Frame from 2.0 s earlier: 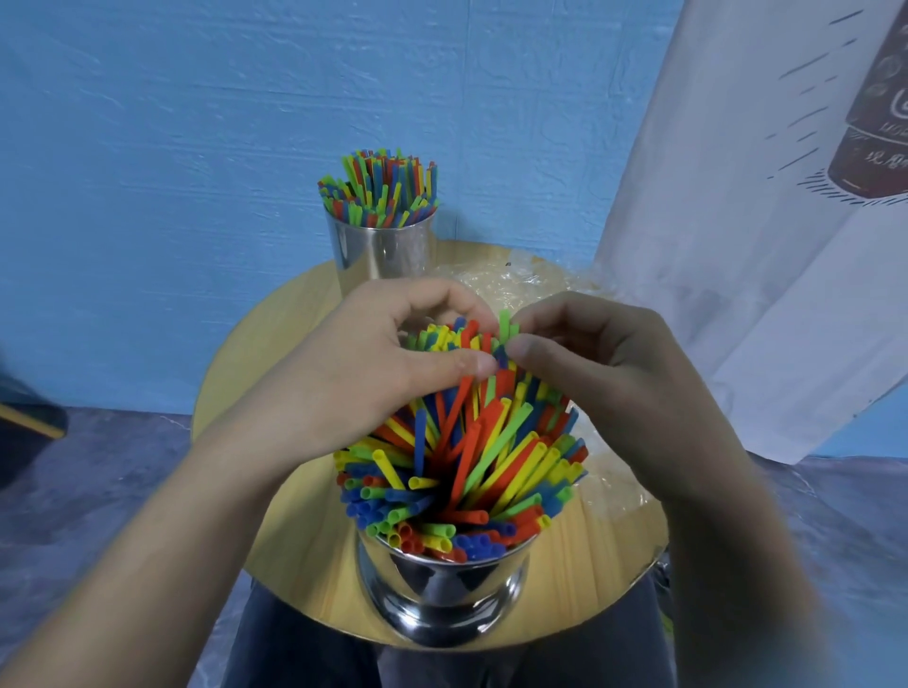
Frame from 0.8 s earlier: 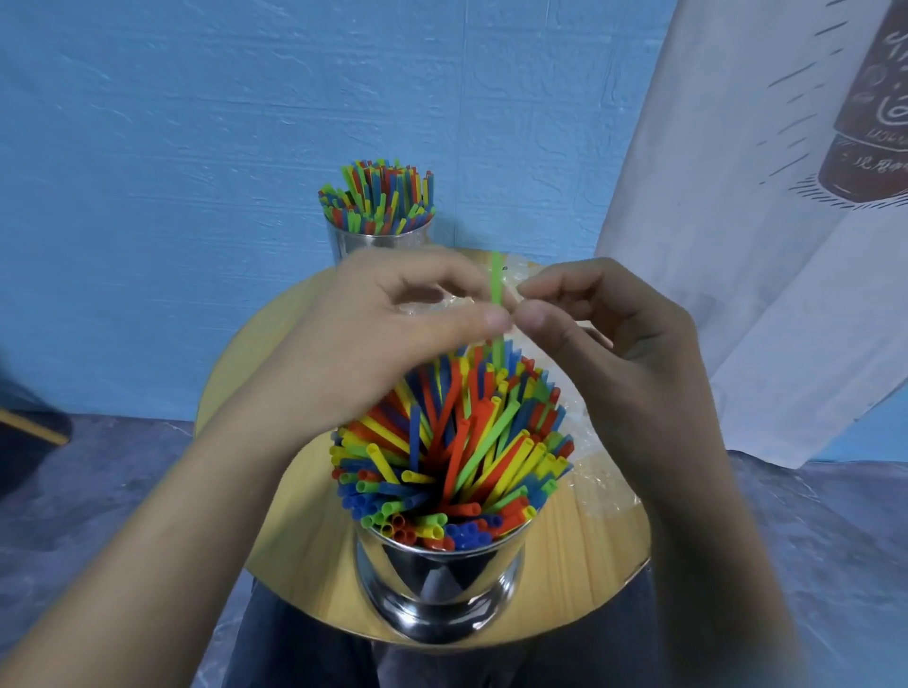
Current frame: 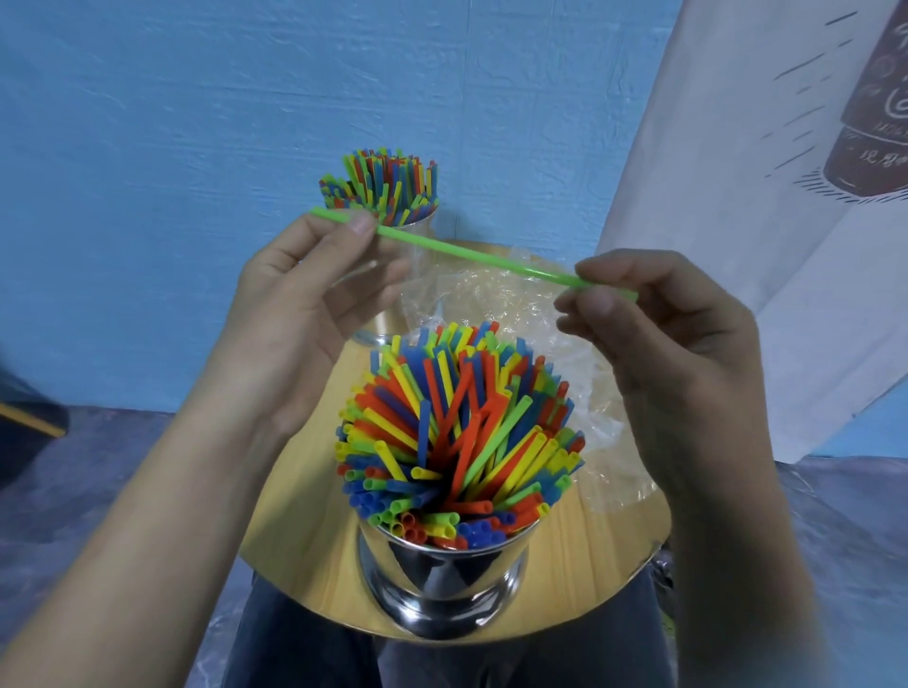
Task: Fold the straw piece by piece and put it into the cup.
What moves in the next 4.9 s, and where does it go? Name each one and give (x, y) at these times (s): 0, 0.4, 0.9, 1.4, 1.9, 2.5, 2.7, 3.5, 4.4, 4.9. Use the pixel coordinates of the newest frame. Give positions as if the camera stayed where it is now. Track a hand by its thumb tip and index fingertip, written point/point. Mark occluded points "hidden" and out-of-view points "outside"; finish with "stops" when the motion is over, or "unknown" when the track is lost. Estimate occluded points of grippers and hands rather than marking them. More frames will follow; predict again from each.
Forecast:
green straw: (472, 255) (598, 283) (493, 389) (492, 408) hidden hidden hidden hidden hidden hidden
blue straw: hidden hidden hidden hidden hidden hidden (521, 363) (515, 365) (403, 260) (595, 285)
left hand: (369, 229)/(370, 242) (417, 293)/(441, 286) (491, 359)/(496, 319) (513, 364)/(518, 328) (520, 354)/(511, 344) (519, 368)/(511, 357) (531, 359)/(509, 367) (529, 363)/(515, 356) (273, 163)/(283, 172) (447, 324)/(433, 320)
right hand: (586, 294)/(589, 273) (738, 234)/(704, 245) (521, 329)/(542, 314) (544, 341)/(515, 364) (552, 348)/(525, 361) (553, 351)/(520, 359) (547, 361)/(524, 358) (553, 364)/(532, 368) (552, 341)/(535, 338) (661, 282)/(630, 265)

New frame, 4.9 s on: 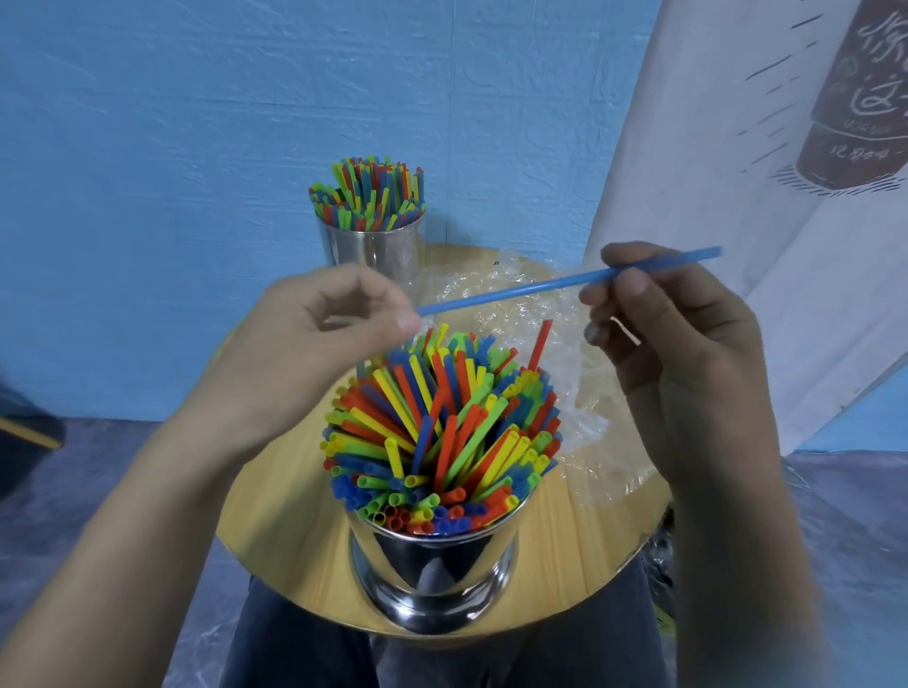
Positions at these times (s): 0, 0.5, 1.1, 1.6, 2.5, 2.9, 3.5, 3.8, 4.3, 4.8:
blue straw: (567, 282) (651, 294) (535, 359) hidden hidden hidden hidden hidden hidden hidden
pair of blue straws: hidden hidden hidden (516, 378) (415, 271) (596, 271) (538, 356) (527, 371) hidden hidden
green straw: hidden hidden hidden hidden hidden hidden hidden hidden (470, 304) (480, 324)
left hand: (429, 323)/(416, 319) (491, 343)/(495, 334) (520, 352)/(513, 337) (520, 352)/(519, 344) (264, 222)/(267, 224) (423, 324)/(413, 343) (508, 355)/(521, 353) (509, 352)/(513, 354) (483, 248)/(483, 230) (507, 276)/(511, 256)
right hand: (628, 278)/(599, 262) (704, 255)/(676, 267) (557, 326)/(556, 296) (533, 355)/(534, 356) (545, 314)/(529, 299) (685, 231)/(647, 251) (537, 340)/(549, 325) (578, 310)/(534, 339) (511, 353)/(508, 370) (509, 330)/(501, 337)

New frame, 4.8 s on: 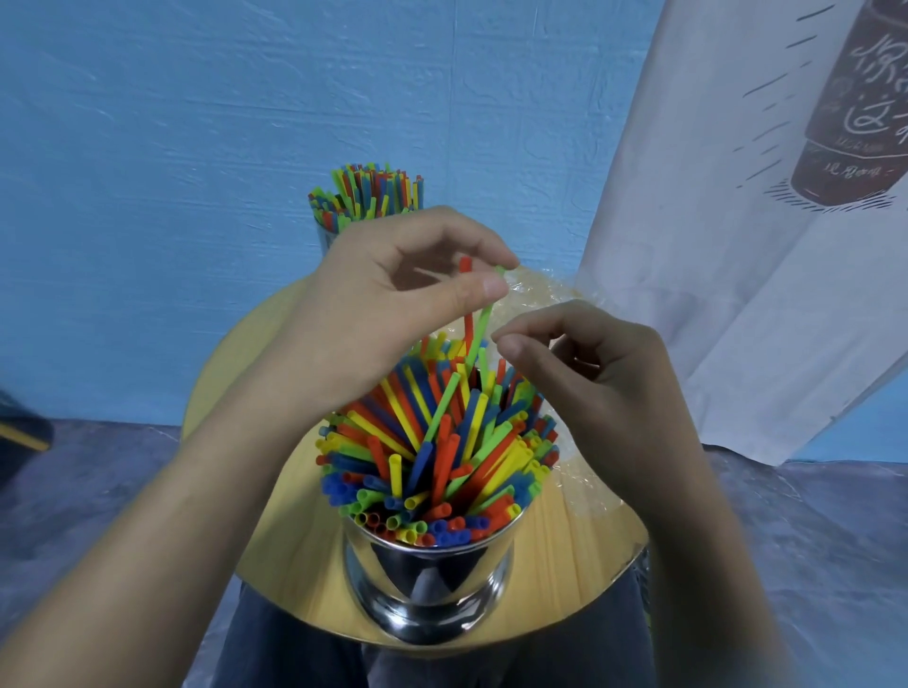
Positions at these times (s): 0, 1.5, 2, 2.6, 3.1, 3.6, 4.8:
green straw: (480, 335) (565, 272) (545, 308) (520, 352) (489, 379) hidden hidden
pair of red and blue straws: hidden hidden hidden hidden hidden (481, 364) (492, 342)
left hand: (506, 288)/(511, 268) (413, 272)/(407, 279) (468, 398)/(487, 356) (473, 392)/(473, 371) (480, 358)/(480, 341) (487, 350)/(482, 341) (505, 314)/(513, 300)
right hand: (507, 340)/(500, 348) (664, 267)/(645, 266) unknown

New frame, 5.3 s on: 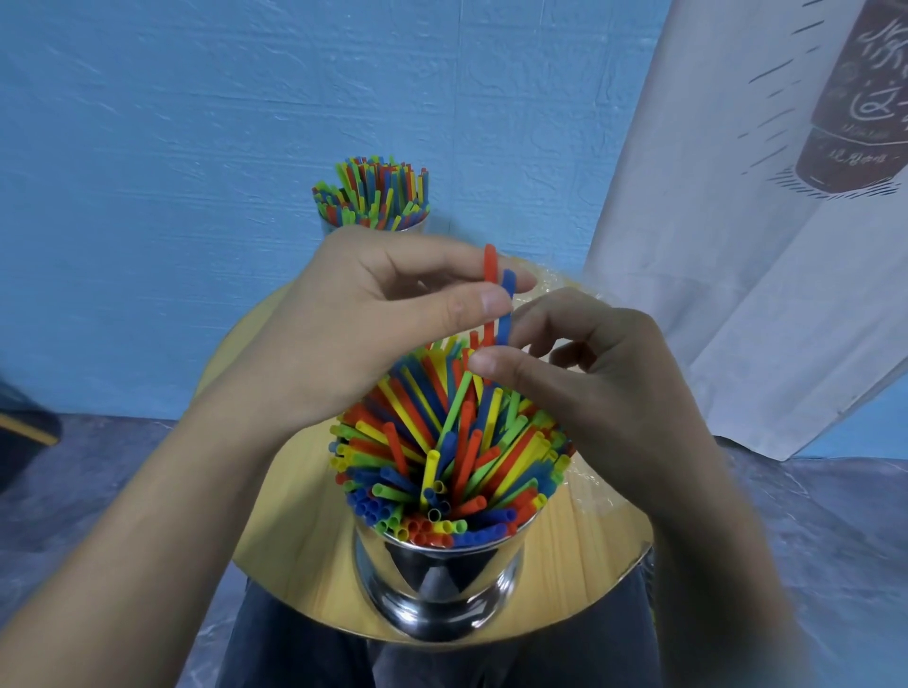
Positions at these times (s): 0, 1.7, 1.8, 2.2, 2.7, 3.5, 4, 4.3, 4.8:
pair of red and blue straws: (495, 335) hidden (608, 314) (524, 354) (500, 395) hidden hidden hidden hidden
left hand: (502, 299)/(524, 284) (460, 410)/(483, 351) (454, 391)/(471, 365) (453, 368)/(456, 360) (452, 377)/(438, 358) (484, 379)/(469, 371) (478, 361)/(475, 359) (491, 370)/(486, 345) (478, 347)/(463, 341)

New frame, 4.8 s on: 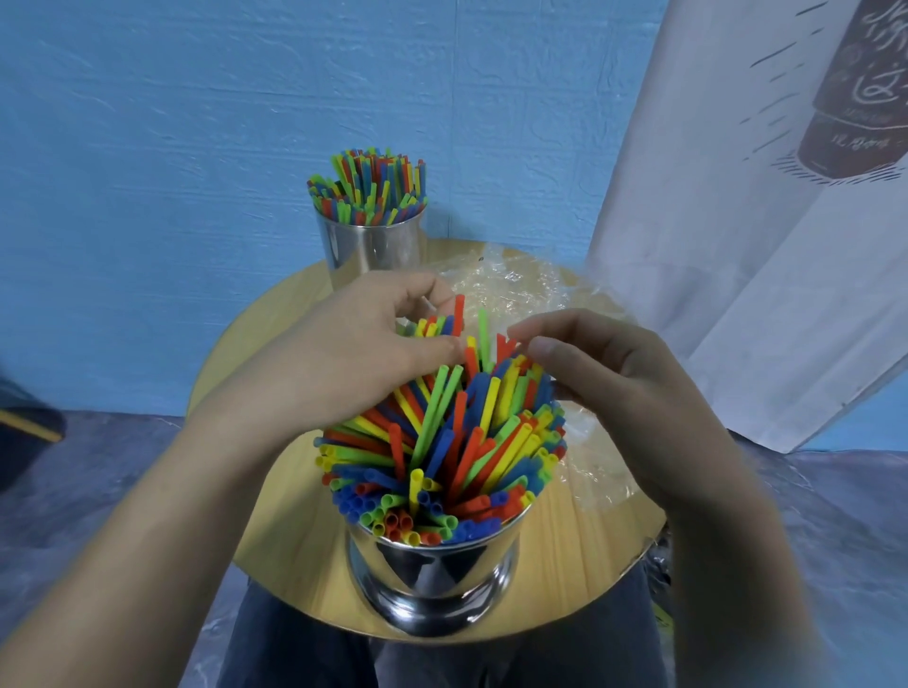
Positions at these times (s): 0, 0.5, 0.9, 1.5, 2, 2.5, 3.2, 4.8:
pair of red straws: hidden (502, 353) (501, 354) (499, 361) (494, 359) (496, 353) (521, 339) (594, 314)
left hand: (475, 342)/(460, 335) (499, 351)/(482, 351) (498, 349)/(492, 345) (501, 348)/(492, 348) (490, 351)/(478, 350) (502, 343)/(499, 329) (535, 311)/(527, 320) (449, 379)/(490, 340)
right hand: (538, 341)/(511, 347) (531, 341)/(504, 356) (524, 341)/(511, 356) (533, 343)/(505, 357) (530, 338)/(490, 362) (530, 341)/(497, 340) (541, 296)/(529, 296) (637, 250)/(604, 280)

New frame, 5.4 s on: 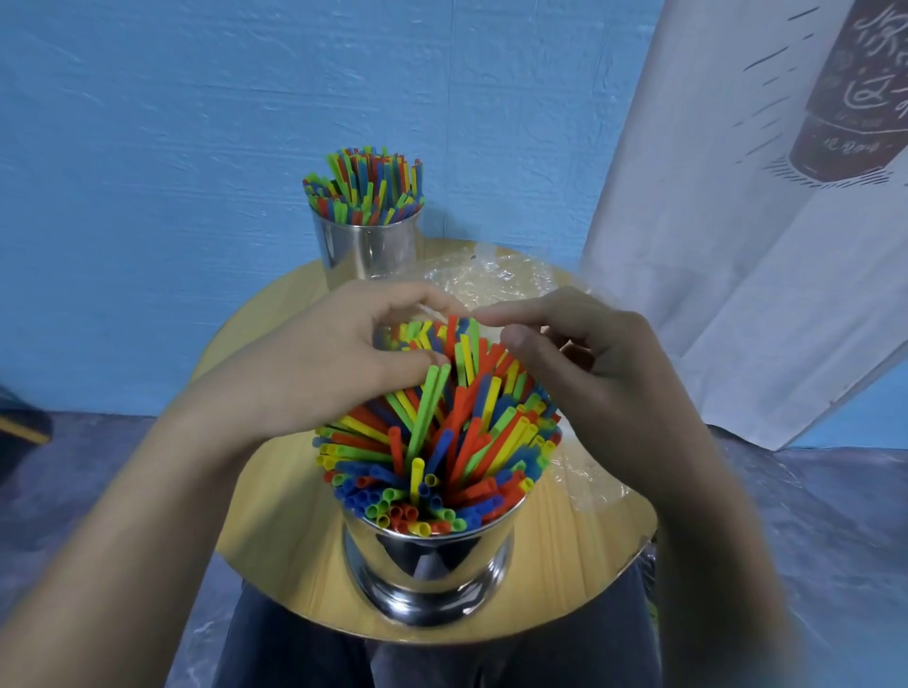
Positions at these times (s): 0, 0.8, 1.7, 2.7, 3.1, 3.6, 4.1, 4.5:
yellow straw: hidden (470, 353) (429, 241) hidden hidden hidden hidden hidden
steel cup full of colorful straws: (431, 501) (431, 501) (431, 501) (431, 501) (429, 505) (428, 534) stops
left hand: (450, 356)/(475, 333) (479, 334)/(467, 331) (303, 189)/(282, 184) (479, 379)/(491, 305) (481, 363)/(460, 340) (470, 384)/(472, 350) (487, 360)/(470, 353) (495, 358)/(475, 352)
right hand: (513, 326)/(476, 313) (508, 343)/(489, 343) (546, 291)/(515, 305) (504, 331)/(496, 345) (529, 331)/(498, 359) (539, 311)/(474, 365) (530, 340)/(490, 339) (522, 340)/(501, 340)

